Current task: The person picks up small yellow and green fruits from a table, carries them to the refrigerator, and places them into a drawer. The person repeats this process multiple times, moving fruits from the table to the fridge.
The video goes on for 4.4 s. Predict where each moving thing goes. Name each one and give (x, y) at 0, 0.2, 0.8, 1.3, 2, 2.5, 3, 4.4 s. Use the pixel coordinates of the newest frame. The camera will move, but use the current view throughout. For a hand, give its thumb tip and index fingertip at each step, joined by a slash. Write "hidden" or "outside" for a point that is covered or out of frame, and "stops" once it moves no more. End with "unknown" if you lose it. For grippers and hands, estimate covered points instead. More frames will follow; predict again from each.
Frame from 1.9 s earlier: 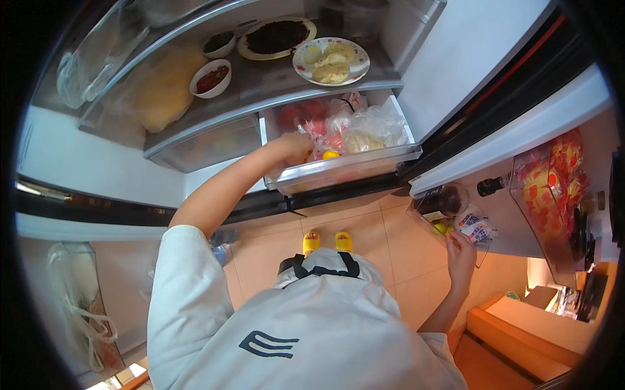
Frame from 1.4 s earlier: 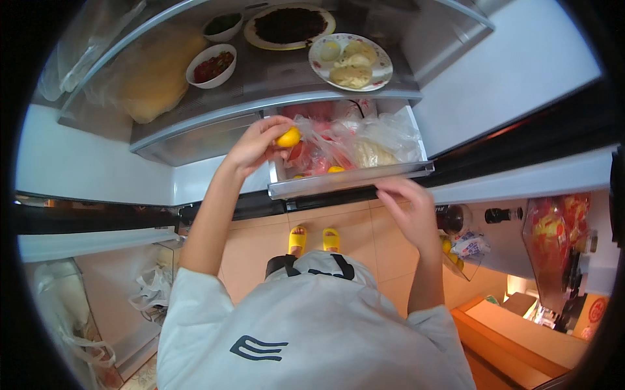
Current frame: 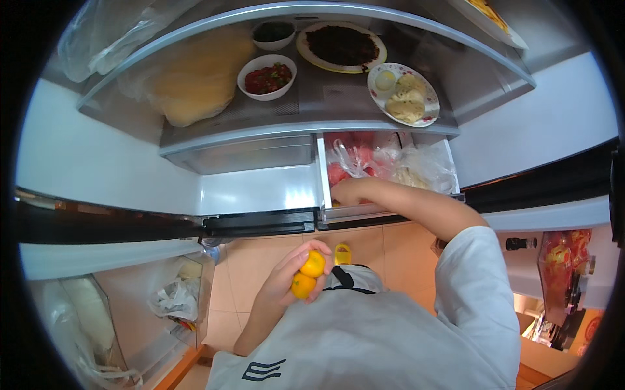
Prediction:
small yellow citrus fruit: (303, 285) (306, 296) (309, 307) (337, 319) (397, 322) (412, 312) (422, 305) hidden
small yellow citrus fruit: (311, 263) (316, 274) (324, 276) (348, 290) (402, 300) (415, 292) (463, 251) hidden
small yellow citrus fruit: (340, 196) (341, 193) (346, 183) (421, 230) (473, 255) (473, 254) (473, 254) hidden
left hand: (303, 251)/(326, 254) (305, 262)/(326, 265) (310, 273)/(329, 276) (345, 287)/(360, 289) (415, 292)/(414, 303) (433, 289)/(428, 295) (434, 292)/(437, 288) (353, 292)/(350, 278)
right hand: (340, 210)/(333, 205) (345, 205)/(342, 200) (350, 189)/(343, 174) (436, 212)/(410, 211) (463, 253)/(471, 247) (435, 302)/(449, 281) (466, 259)/(473, 253) (415, 279)/(416, 278)

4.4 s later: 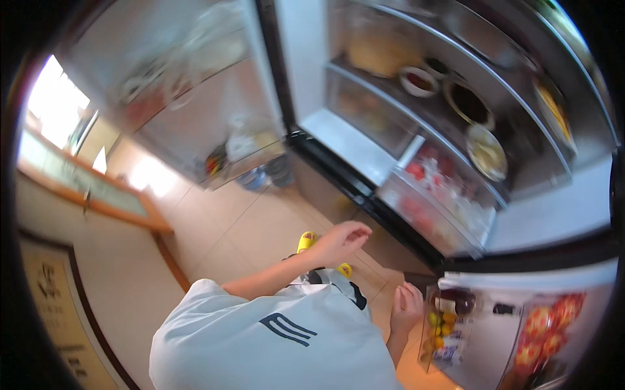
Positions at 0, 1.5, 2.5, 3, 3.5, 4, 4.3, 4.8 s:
small white plastic bag with pale food: (248, 142) (273, 139) (257, 142) (243, 135) (241, 132) (228, 141) (233, 139) (246, 139)
fridge door with shelves of plastic bags: (195, 97) (171, 104) (162, 105) (151, 98) stops
left hand: (363, 240)/(369, 231) (205, 160)/(201, 161) (207, 163)/(204, 160) (212, 164)/(203, 154) (219, 154)/(213, 142) (221, 153)/(221, 146) (221, 150)/(219, 146) (205, 150)/(199, 149)
right hand: (403, 291)/(405, 290) (246, 155)/(250, 156) (220, 157)/(220, 152) (210, 157)/(199, 143) (213, 142)/(201, 136) (231, 127)/(224, 124) (239, 131)/(234, 124) (250, 130)/(252, 127)

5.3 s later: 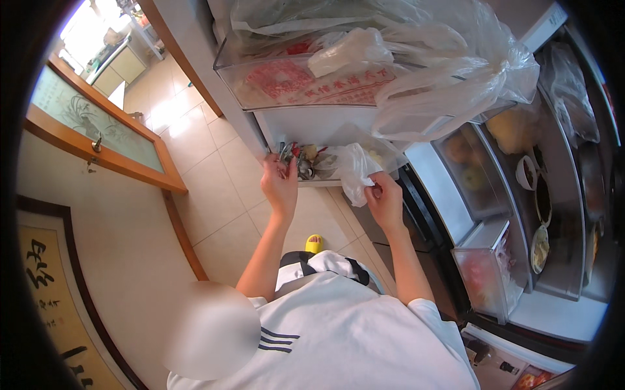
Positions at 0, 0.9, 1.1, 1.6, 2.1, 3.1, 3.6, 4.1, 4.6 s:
small white plastic bag with pale food: (359, 164) (360, 163) (360, 167) (365, 163) (367, 149) (372, 150) (374, 154) (364, 159) (364, 162)
left hand: (295, 158)/(284, 157) (345, 175)/(343, 164) (351, 184)/(351, 171) (333, 176)/(332, 164) (352, 168)/(354, 160) (360, 163)/(359, 159) (347, 163)/(352, 152) (339, 154)/(336, 152) (344, 169)/(343, 164)
right hand: (368, 187)/(370, 181) (365, 196)/(365, 187) (370, 202)/(362, 188) (402, 187)/(397, 174) (356, 151)/(355, 142) (384, 156)/(386, 141) (351, 170)/(350, 159) (340, 181)/(348, 179) (366, 222)/(367, 214)

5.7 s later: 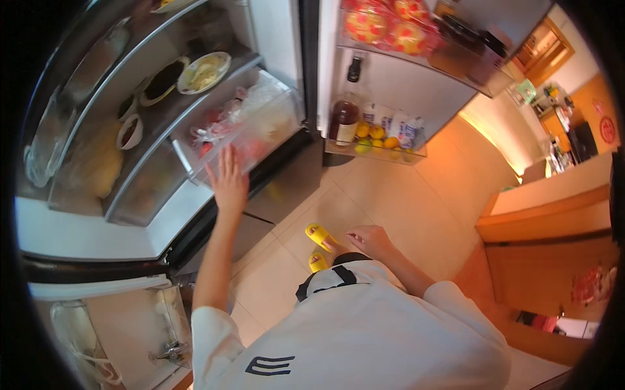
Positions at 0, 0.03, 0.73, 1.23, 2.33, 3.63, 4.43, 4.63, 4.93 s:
clear plastic fridge drawer: (239, 129) (232, 134) (439, 101) hidden hidden hidden hidden hidden hidden
left hand: (239, 177)/(227, 152) (237, 175)/(225, 152) (459, 159)/(462, 154) (442, 193)/(437, 192) (482, 137)/(480, 138) (517, 114)/(516, 113) (563, 153)/(563, 154) (559, 156)/(558, 156) (551, 146)/(549, 145)
right hand: (350, 240)/(350, 237) (357, 244)/(357, 241) (414, 298)/(413, 300) (463, 238)/(461, 237) (503, 188)/(501, 191) (534, 152)/(531, 152) (548, 167)/(546, 169) (548, 177)/(546, 179) (556, 193)/(555, 195)

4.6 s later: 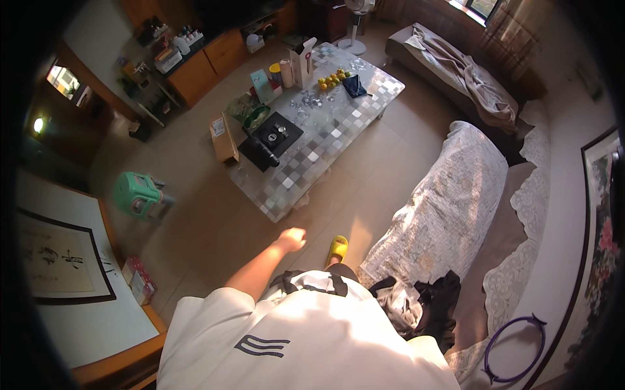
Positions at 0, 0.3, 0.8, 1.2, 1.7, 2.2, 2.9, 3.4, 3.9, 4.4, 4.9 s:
yellow-green citrus fruit: hidden (332, 85) (332, 85) (332, 85) (332, 87) (335, 93) (333, 98) (329, 95) (333, 90) (332, 86) (328, 81)
orange-yellow citrus fruit with stem: hidden (323, 88) (323, 88) (323, 88) (323, 88) (323, 88) (335, 104) (329, 102) (334, 96) (332, 94) (326, 91)
bright yellow citrus fruit: hidden (321, 83) (321, 83) (321, 83) (321, 83) (321, 83) (321, 83) (323, 86) (329, 96) (327, 93) (321, 89)
left hand: (304, 242)/(301, 239) (268, 243)/(266, 245) (297, 180)/(296, 183) (339, 110)/(339, 110) (342, 112)/(346, 114) (330, 96)/(333, 99) (327, 100)/(334, 100) (320, 98)/(326, 99) (328, 93)/(332, 96) (324, 90)/(329, 92) (319, 86)/(323, 86)
right hand: (363, 302)/(365, 301) (396, 243)/(397, 243) (386, 167)/(385, 166) (388, 135)/(387, 136) (333, 92)/(331, 91) (334, 93)/(331, 92) (328, 91)/(322, 89) (325, 88)/(323, 84) (332, 85)/(325, 80) (335, 90)/(331, 87) (336, 91)/(330, 84)

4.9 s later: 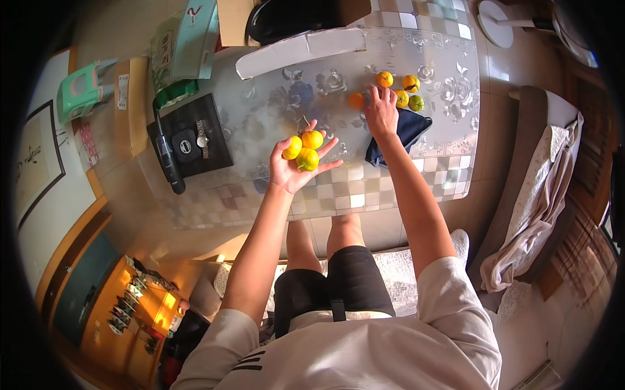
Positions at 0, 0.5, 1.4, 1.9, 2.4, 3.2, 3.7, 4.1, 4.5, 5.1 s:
yellow-green citrus fruit: (307, 160) (294, 173) (245, 195) (272, 197) (324, 168) (337, 187) (311, 221) (281, 228) (269, 260) (206, 282)
orange-yellow citrus fruit with stem: (311, 139) (303, 149) (280, 163) (299, 166) (320, 156) (329, 181) (316, 205) (294, 202) (304, 205) (268, 207)
bright yellow citrus fruit: (291, 147) (283, 158) (259, 176) (273, 175) (296, 158) (303, 179) (291, 204) (271, 205) (278, 210) (241, 218)
orange citrus fruit: (356, 100) (304, 102) (280, 180) (318, 169) (357, 159) (367, 190) (350, 214) (327, 208) hidden hidden
green citrus fruit: hidden hidden hidden (317, 186) (340, 178) (346, 206) (334, 227) (317, 223) (329, 237) (299, 238)
small orange citrus fruit: (385, 80) (385, 80) (385, 80) (385, 80) (385, 80) (379, 75) (384, 75) (387, 148) hidden hidden
orange citrus fruit with dark leaf: (411, 84) (411, 84) (411, 84) (411, 84) (411, 84) (393, 71) (403, 104) (413, 147) hidden hidden
small yellow citrus fruit: (401, 98) (401, 98) (401, 98) (401, 98) (401, 97) (376, 86) (301, 166) stops
left hand: (287, 141)/(314, 122) (279, 151)/(302, 132) (247, 170)/(275, 147) (257, 175)/(295, 153) (277, 161)/(316, 143) (281, 181)/(325, 170) (270, 205)/(312, 195) (248, 207)/(291, 194) (256, 212)/(308, 193) (222, 223)/(265, 196)
right hand: (365, 105)/(368, 84) (357, 100)/(357, 80) (275, 182)/(282, 161) (310, 172)/(315, 147) (390, 90)/(418, 73) (373, 90)/(381, 67) (377, 82)/(386, 70) (389, 147)/(405, 129) (303, 246)/(296, 250) (271, 247)/(257, 255)

